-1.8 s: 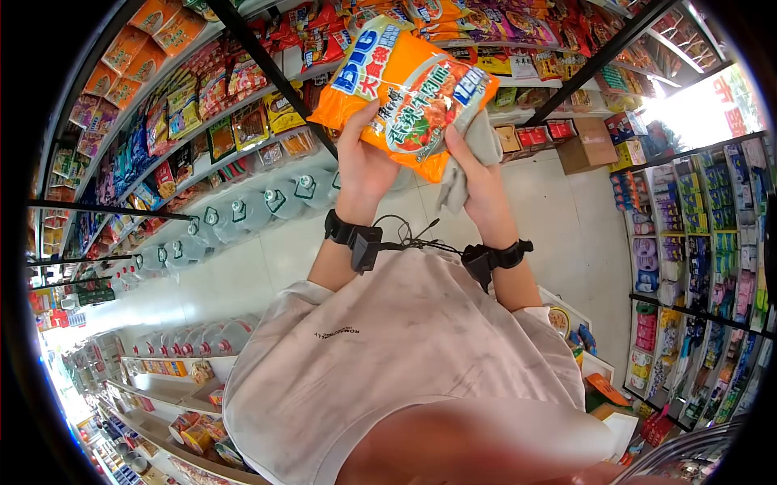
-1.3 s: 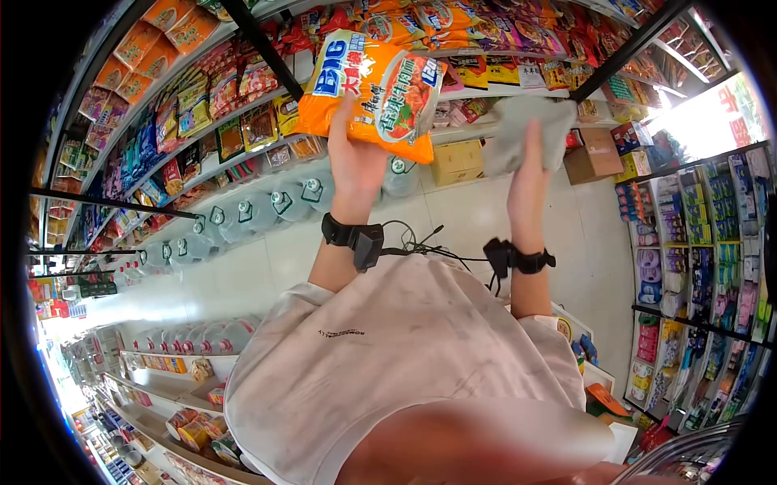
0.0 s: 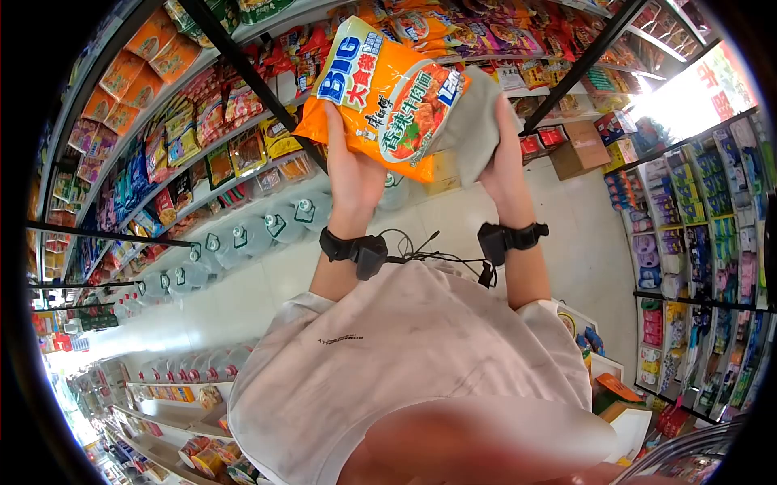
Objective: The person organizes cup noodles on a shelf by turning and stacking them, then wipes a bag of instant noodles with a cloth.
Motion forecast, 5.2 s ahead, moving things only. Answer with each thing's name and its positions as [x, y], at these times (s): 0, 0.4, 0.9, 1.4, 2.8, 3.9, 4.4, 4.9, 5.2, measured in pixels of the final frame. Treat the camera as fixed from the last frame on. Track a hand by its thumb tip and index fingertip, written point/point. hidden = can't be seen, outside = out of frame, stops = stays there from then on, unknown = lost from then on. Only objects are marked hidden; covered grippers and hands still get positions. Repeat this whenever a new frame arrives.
orange instant noodle bag: [384, 97] [372, 99] [386, 114] [385, 107] [395, 112] [439, 156] [445, 157] [436, 140] [455, 103]
gray cleaning cloth: [476, 124] [508, 132] [488, 136] [469, 143] [475, 156] [502, 136] [530, 132] [496, 153] [490, 140]
left hand: [327, 107]/[358, 84] [351, 112]/[353, 96] [368, 127]/[367, 108] [375, 123]/[365, 101] [367, 124]/[372, 109] [441, 170]/[436, 134] [445, 166]/[436, 140] [431, 142]/[405, 110] [452, 149]/[412, 95]
right hand: [496, 96]/[472, 89] [494, 117]/[499, 105] [464, 131]/[470, 119] [452, 136]/[455, 122] [449, 151]/[449, 144] [483, 129]/[478, 123] [510, 120]/[515, 108] [461, 154]/[467, 135] [450, 141]/[470, 120]

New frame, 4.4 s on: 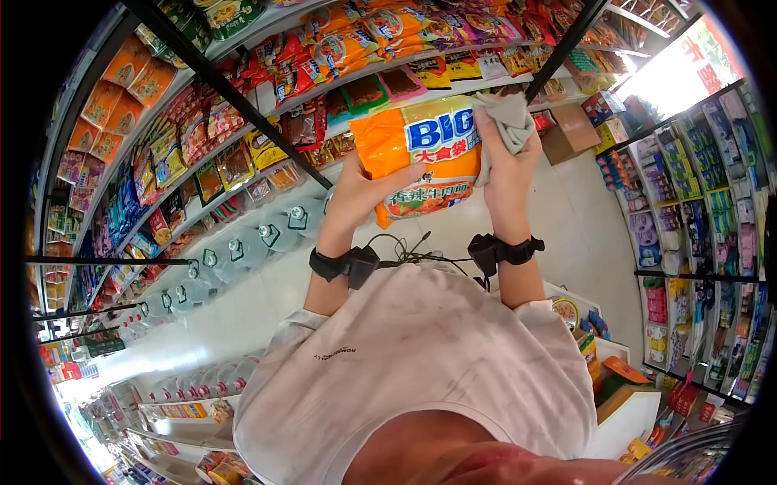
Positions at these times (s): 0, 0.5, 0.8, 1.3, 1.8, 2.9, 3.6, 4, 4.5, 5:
orange instant noodle bag: [421, 158] [412, 141] [426, 101] [388, 106] [394, 128] [397, 131] [416, 146] [395, 133] [398, 137] [417, 133]
gray cleaning cloth: [507, 124] [475, 148] [468, 135] [402, 132] [395, 136] [416, 114] [486, 98] [471, 133] [474, 137] [487, 147]
left hand: [422, 167]/[412, 141] [406, 143]/[378, 113] [426, 149]/[381, 98] [346, 113]/[378, 101] [362, 129]/[389, 125] [376, 122]/[393, 114] [378, 122]/[396, 122] [342, 114]/[364, 116] [347, 113]/[370, 111] [368, 117]/[363, 107]
right hand: [485, 113]/[490, 100] [438, 153]/[444, 132] [426, 141]/[446, 116] [389, 156]/[404, 92] [380, 161]/[372, 116] [413, 133]/[416, 88] [473, 96]/[468, 84] [457, 124]/[453, 109] [463, 126]/[455, 114] [447, 154]/[457, 136]

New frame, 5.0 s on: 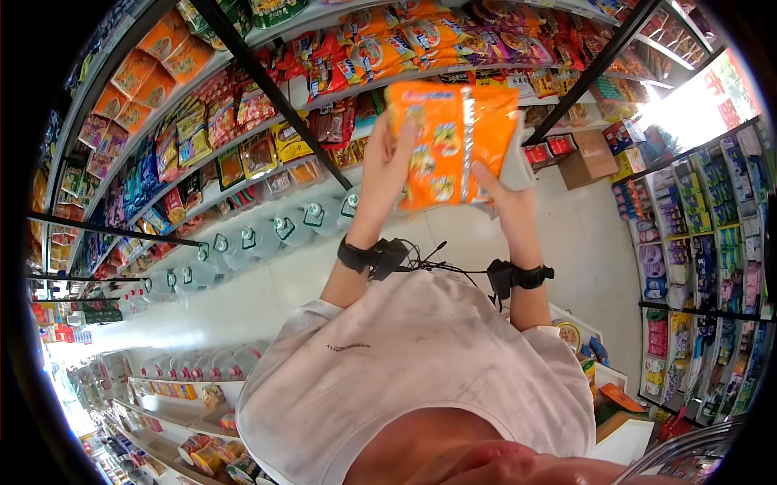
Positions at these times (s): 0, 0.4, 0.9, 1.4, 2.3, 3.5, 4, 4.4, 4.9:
orange instant noodle bag: [452, 143] [424, 98] [416, 130] [374, 129] [281, 162] [483, 110] [516, 130] [477, 115] [379, 120]
gray cleaning cloth: [516, 164] [427, 171] [484, 117] [482, 131] [350, 187] [544, 172] [571, 157] [566, 137] [434, 84]
left hand: [408, 122]/[402, 112] [395, 129]/[415, 115] [357, 124]/[396, 111] [346, 123]/[352, 119] [249, 169]/[259, 158] [411, 99]/[435, 86] [475, 90]/[489, 93] [426, 70]/[442, 70] [344, 84]/[364, 104]
right hand: [479, 166]/[488, 150] [408, 186]/[429, 127] [453, 126]/[468, 85] [471, 131]/[475, 120] [318, 188]/[332, 162] [523, 171]/[535, 137] [557, 158]/[552, 152] [561, 135]/[556, 128] [420, 80]/[425, 80]

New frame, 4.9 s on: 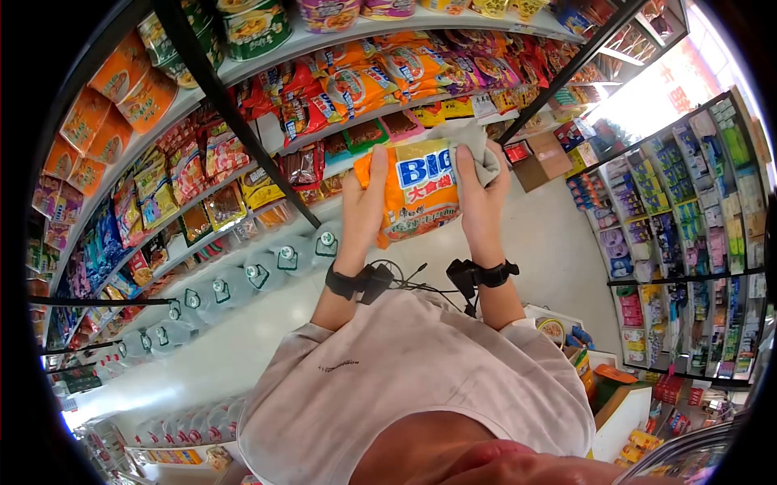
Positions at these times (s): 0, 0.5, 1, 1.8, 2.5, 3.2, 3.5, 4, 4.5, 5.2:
orange instant noodle bag: [419, 189] [398, 197] [484, 219] [597, 260] [580, 214] [541, 217] [570, 273] [619, 364] [612, 390] [614, 333]
gray cleaning cloth: [476, 150] [473, 170] [546, 211] [601, 292] [603, 208] [575, 255] [594, 311] [592, 377] [608, 394] [603, 383]
left hand: [377, 147]/[394, 167] [359, 151]/[378, 164] [462, 160]/[472, 178] [608, 221]/[599, 198] [577, 184]/[586, 192] [537, 167]/[549, 184] [582, 230]/[583, 241] [616, 346]/[609, 350] [613, 364]/[609, 370] [631, 298]/[629, 317]
right hand: [464, 148]/[463, 144] [466, 160]/[468, 161] [537, 201]/[529, 194] [597, 279]/[592, 269] [594, 211]/[617, 194] [567, 255]/[562, 245] [576, 294]/[592, 286] [583, 370]/[619, 372] [602, 389]/[625, 391] [607, 370]/[607, 370]

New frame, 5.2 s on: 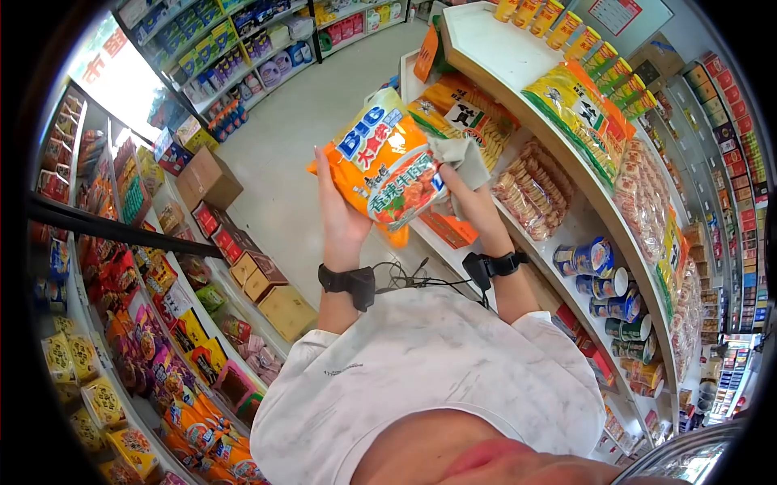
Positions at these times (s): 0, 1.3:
orange instant noodle bag: [382, 164] [564, 116]
gray cleaning cloth: [461, 162] [587, 167]
left hand: [324, 151]/[354, 136] [550, 105]/[548, 102]
right hand: [442, 166]/[440, 149] [582, 151]/[574, 143]

